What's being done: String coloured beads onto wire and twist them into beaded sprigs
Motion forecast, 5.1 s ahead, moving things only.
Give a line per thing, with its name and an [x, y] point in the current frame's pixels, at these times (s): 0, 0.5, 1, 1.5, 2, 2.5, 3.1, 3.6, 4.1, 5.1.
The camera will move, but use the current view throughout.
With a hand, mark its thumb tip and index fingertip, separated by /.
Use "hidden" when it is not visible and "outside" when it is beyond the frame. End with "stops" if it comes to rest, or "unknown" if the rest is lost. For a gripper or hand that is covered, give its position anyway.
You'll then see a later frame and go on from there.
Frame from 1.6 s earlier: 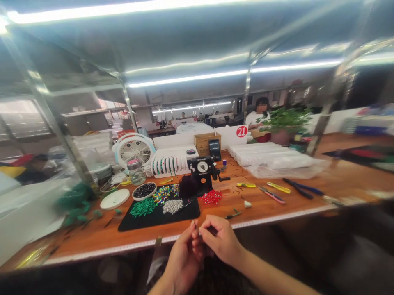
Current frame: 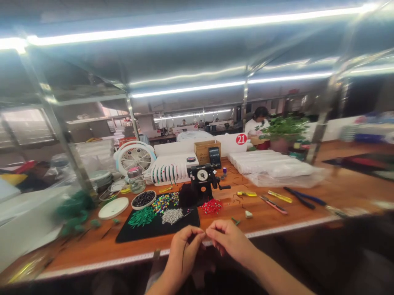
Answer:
thin wire sprig with green beads: [205, 233] [209, 232] [215, 228] [215, 226] [209, 233] [208, 233] [206, 240] [206, 239] [205, 239] [213, 229]
left hand: [205, 233]/[205, 237] [203, 227]/[204, 231] [211, 226]/[212, 230] [213, 226]/[216, 233] [194, 223]/[196, 223] [189, 225]/[190, 225] [186, 236]/[187, 241] [185, 236]/[186, 240] [202, 232]/[206, 237] [169, 225]/[172, 225]
right hand: [208, 230]/[211, 239] [214, 232]/[214, 232] [218, 230]/[219, 236] [217, 228]/[215, 236] [217, 234]/[219, 243] [217, 234]/[219, 244] [217, 237]/[217, 243] [217, 238]/[216, 238] [204, 240]/[206, 252] [212, 226]/[216, 235]

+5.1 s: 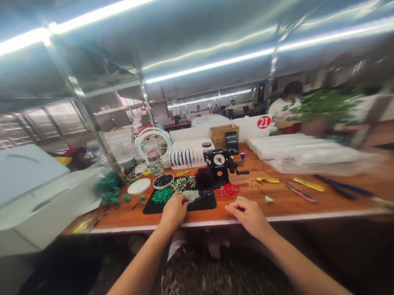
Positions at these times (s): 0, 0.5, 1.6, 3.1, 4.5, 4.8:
thin wire sprig with green beads: [227, 207] [227, 208] [219, 204] [225, 208] stops
left hand: [185, 202]/[188, 202] [188, 202]/[191, 202] [213, 201]/[212, 201] [219, 205]/[215, 201] [221, 206]/[222, 203] [221, 207]/[224, 204]
right hand: [226, 205]/[230, 213] [228, 207]/[230, 215] [217, 211]/[220, 217] [228, 187]/[229, 193] [229, 208]/[227, 210] [230, 205]/[227, 211]

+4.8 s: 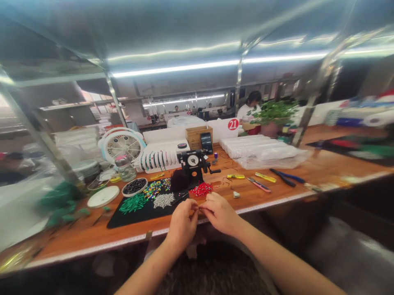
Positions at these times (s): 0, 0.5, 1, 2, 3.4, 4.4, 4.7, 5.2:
thin wire sprig with green beads: [200, 208] [201, 207] [203, 214] [202, 215] [210, 220] [195, 211] [192, 210] [190, 210]
left hand: [195, 211]/[198, 208] [198, 208]/[203, 210] [201, 214]/[203, 219] [200, 216]/[201, 221] [226, 240]/[228, 241] [192, 215]/[186, 220] [192, 214]/[188, 216] [189, 211]/[186, 214]
right hand: [203, 208]/[201, 214] [206, 207]/[207, 214] [205, 211]/[207, 216] [207, 213]/[208, 219] [210, 216]/[212, 223] [201, 212]/[197, 213] [197, 206]/[197, 213] [194, 214]/[192, 216]

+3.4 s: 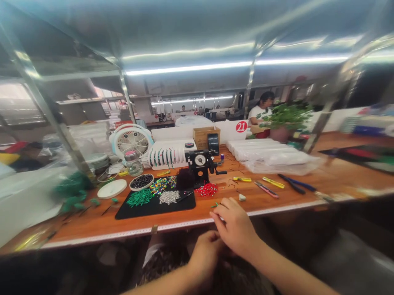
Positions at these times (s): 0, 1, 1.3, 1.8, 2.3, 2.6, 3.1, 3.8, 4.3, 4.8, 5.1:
thin wire sprig with green beads: [215, 218] [200, 208] [198, 207] [196, 207] [198, 206] [197, 207] [192, 204] [200, 206] [193, 201] [196, 201] [191, 205]
left hand: [230, 239]/[232, 241] [197, 212]/[191, 217] [198, 211]/[193, 212] [195, 208]/[191, 210] [192, 207]/[185, 209] [193, 208]/[189, 210] [195, 207]/[193, 210] [193, 203]/[192, 205] [192, 205]/[189, 207] [191, 209]/[196, 210] [190, 202]/[190, 208]
right hand: [215, 214]/[217, 222] [207, 210]/[202, 210] [202, 204]/[202, 210] [198, 212]/[197, 213] [208, 207]/[200, 210] [201, 209]/[198, 211] [197, 204]/[193, 210] [198, 189]/[197, 190] [196, 210]/[190, 214] [192, 191]/[190, 197] [191, 207]/[194, 210]

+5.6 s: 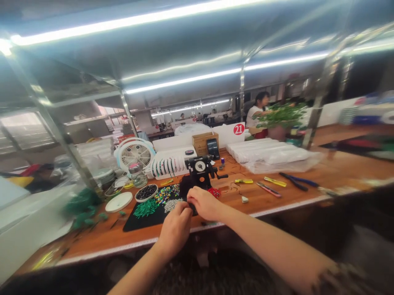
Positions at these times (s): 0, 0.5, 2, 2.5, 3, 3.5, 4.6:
left hand: [188, 215]/[194, 215] [188, 210]/[189, 216] [189, 211]/[190, 213] [188, 212]/[188, 215] [187, 211]/[193, 214] [187, 210]/[188, 215] [198, 204]/[201, 207]
right hand: [192, 199]/[189, 204] [193, 220]/[195, 228] [192, 197]/[189, 200] [192, 217]/[188, 221] [190, 199]/[187, 206] [193, 198]/[192, 202] [201, 196]/[203, 203]

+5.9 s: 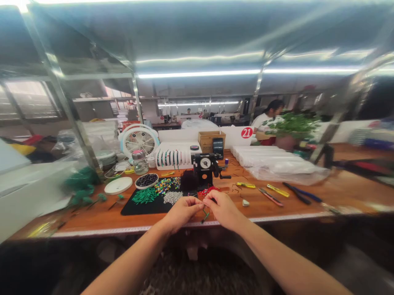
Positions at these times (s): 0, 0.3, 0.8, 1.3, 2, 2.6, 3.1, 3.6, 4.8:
right hand: [206, 200]/[207, 206] [204, 198]/[205, 203] [207, 201]/[206, 202] [204, 198]/[207, 203] [205, 205]/[209, 207] [206, 206]/[209, 207] [205, 205]/[208, 205] [204, 205]/[207, 204] [208, 199]/[210, 199]

